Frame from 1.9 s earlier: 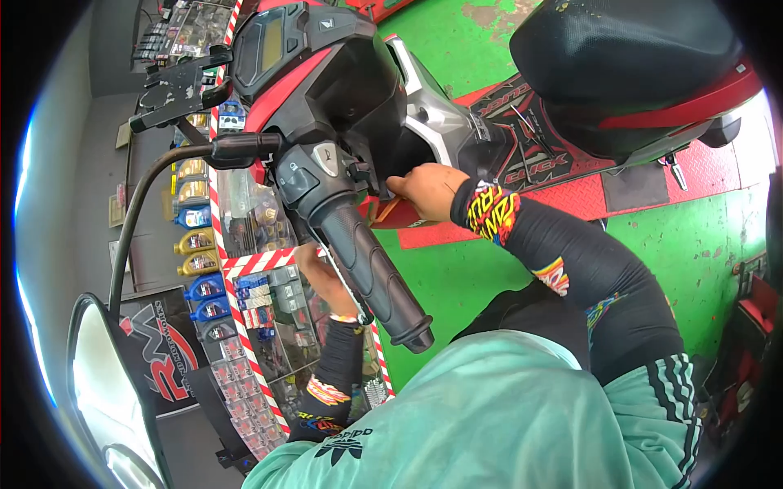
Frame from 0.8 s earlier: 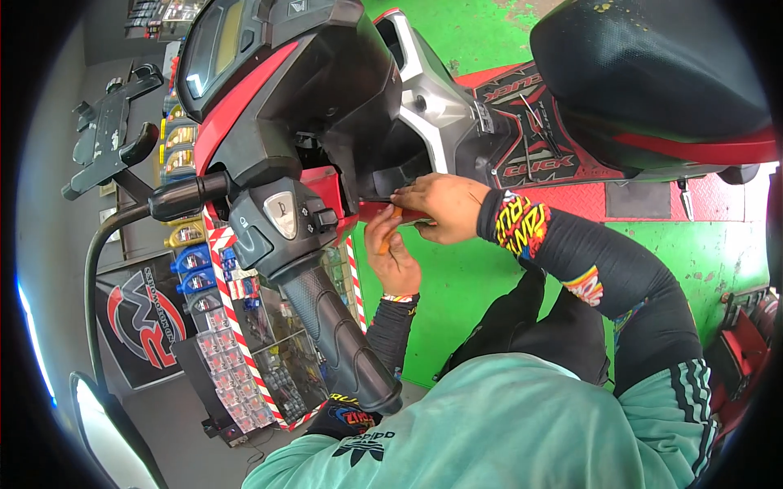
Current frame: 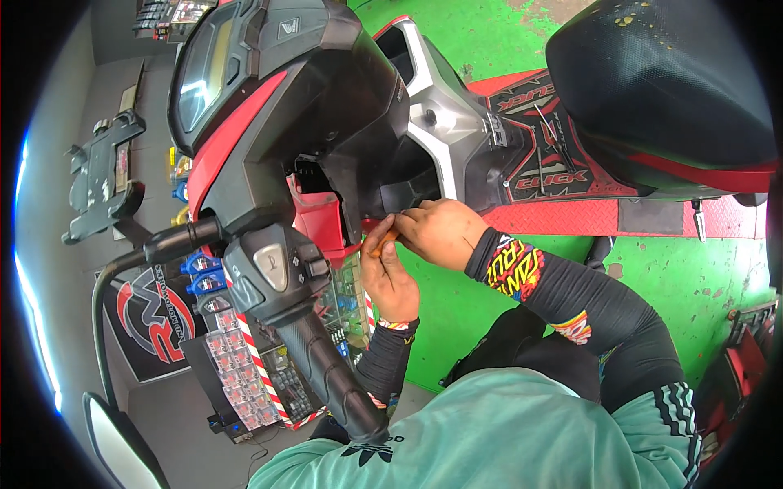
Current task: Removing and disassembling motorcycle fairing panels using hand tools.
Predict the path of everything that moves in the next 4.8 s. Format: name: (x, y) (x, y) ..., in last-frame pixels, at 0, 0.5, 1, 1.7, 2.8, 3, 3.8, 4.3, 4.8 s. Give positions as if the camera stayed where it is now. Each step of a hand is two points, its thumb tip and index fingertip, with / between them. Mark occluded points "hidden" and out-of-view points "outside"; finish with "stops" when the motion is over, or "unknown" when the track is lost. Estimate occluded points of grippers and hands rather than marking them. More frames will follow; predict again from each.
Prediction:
orange plastic pry tool: (385, 226) (379, 210) (451, 196) hidden (508, 244) (485, 261) (472, 235) (469, 233) (461, 240)
red side fairing panel: (369, 226) (369, 226) (369, 226) (369, 226) (412, 231) (405, 232) (408, 241) (418, 238) (420, 238)
left hand: (389, 245)/(390, 226) (407, 275)/(379, 247) (422, 262)/(406, 236) (421, 239)/(420, 225) (412, 240)/(416, 228) (413, 242)/(414, 230) (411, 225)/(405, 235) stops
right hand: (410, 239)/(399, 215) (388, 224)/(386, 206) (437, 204)/(442, 197) (433, 235)/(433, 227) (489, 246)/(491, 219) (494, 280)/(485, 233) (479, 244)/(476, 245) (469, 234)/(466, 258) (463, 237)/(446, 253)

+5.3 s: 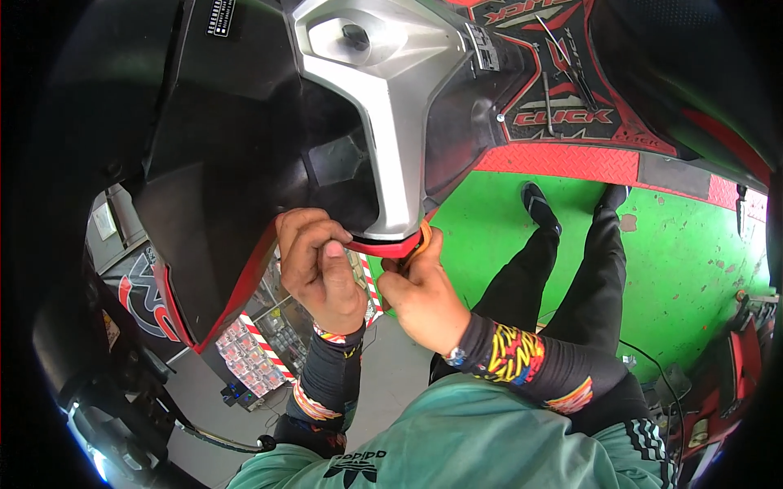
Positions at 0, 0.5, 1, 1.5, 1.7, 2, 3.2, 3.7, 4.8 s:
orange plastic pry tool: (423, 240) (412, 239) (425, 218) (421, 230) (418, 232) (410, 221) (462, 217) (446, 182) (432, 225)
red side fairing panel: (352, 246) (354, 245) (370, 246) (367, 253) (368, 258) (368, 254) (363, 260) (359, 268) (295, 303)
left hand: (337, 242)/(339, 238) (339, 234)/(336, 233) (350, 226)/(337, 233) (347, 230)/(336, 233) (347, 230)/(336, 235) (343, 229)/(336, 231) (344, 219)/(338, 230) (344, 230)/(335, 242) (365, 225)/(352, 231)
right hand: (382, 276)/(406, 253) (369, 256)/(400, 238) (429, 250)/(436, 228) (395, 254)/(420, 234) (385, 255)/(411, 236) (376, 245)/(404, 228) (444, 234)/(450, 221) (434, 199)/(448, 184) (407, 256)/(423, 238)

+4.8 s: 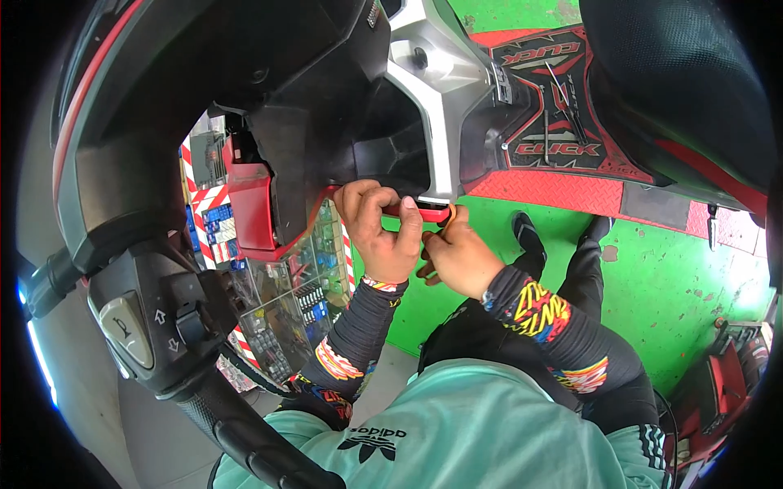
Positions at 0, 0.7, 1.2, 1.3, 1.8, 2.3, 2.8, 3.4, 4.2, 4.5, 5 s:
orange plastic pry tool: (450, 216) (464, 227) (420, 233) (384, 221) (338, 191) (337, 211) (324, 225) (330, 227) (339, 191) (332, 187) (330, 188)
red side fairing panel: (389, 210) (375, 205) (340, 217) (340, 217) (340, 217) (334, 206) (324, 205) (338, 203) (331, 223) (322, 227) (334, 218)
left hand: (406, 200)/(395, 203) (401, 201)/(395, 202) (393, 258)/(388, 248) (343, 292)/(315, 281) (284, 263)/(204, 230) (307, 258)/(259, 151) (302, 245)/(277, 167) (302, 238)/(291, 168) (292, 234)/(289, 170) (286, 231)/(288, 169) (296, 227)/(294, 172)
right hand: (429, 239)/(440, 229) (448, 246)/(451, 234) (411, 255)/(423, 251) (371, 244)/(382, 246) (346, 217)/(356, 200) (343, 243)/(346, 221) (324, 273)/(339, 248) (317, 257)/(319, 235) (331, 227)/(346, 210) (331, 220)/(351, 201) (288, 211)/(326, 199)

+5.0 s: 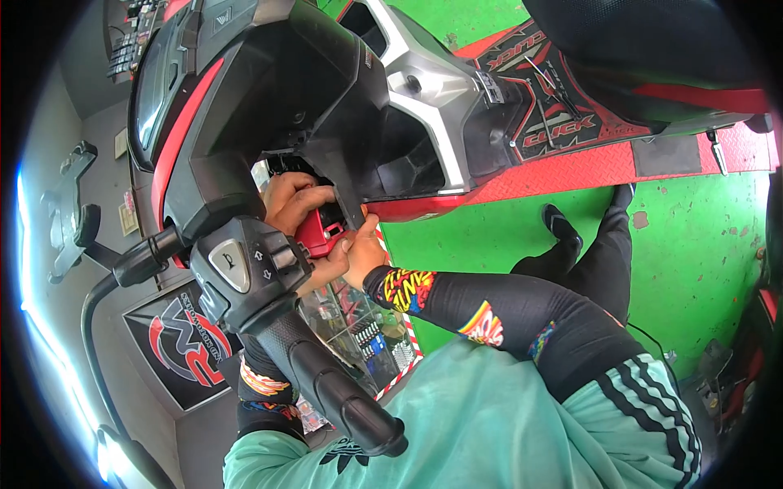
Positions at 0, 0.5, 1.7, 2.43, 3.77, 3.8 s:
orange plastic pry tool: (365, 211) (397, 218) (451, 208) (481, 241) (469, 233) (467, 229)
red side fairing panel: (371, 211) (369, 223) (401, 201) (391, 195) (386, 206) (384, 205)
left hand: (341, 238)/(333, 192) (344, 237)/(323, 189) (442, 235)/(427, 197) (452, 226)/(430, 207) (457, 221)/(439, 208) (457, 221)/(438, 206)
right hand: (331, 238)/(363, 222) (402, 250)/(410, 233) (426, 233)/(443, 220) (471, 221)/(473, 202) (474, 225)/(467, 196) (474, 224)/(466, 195)

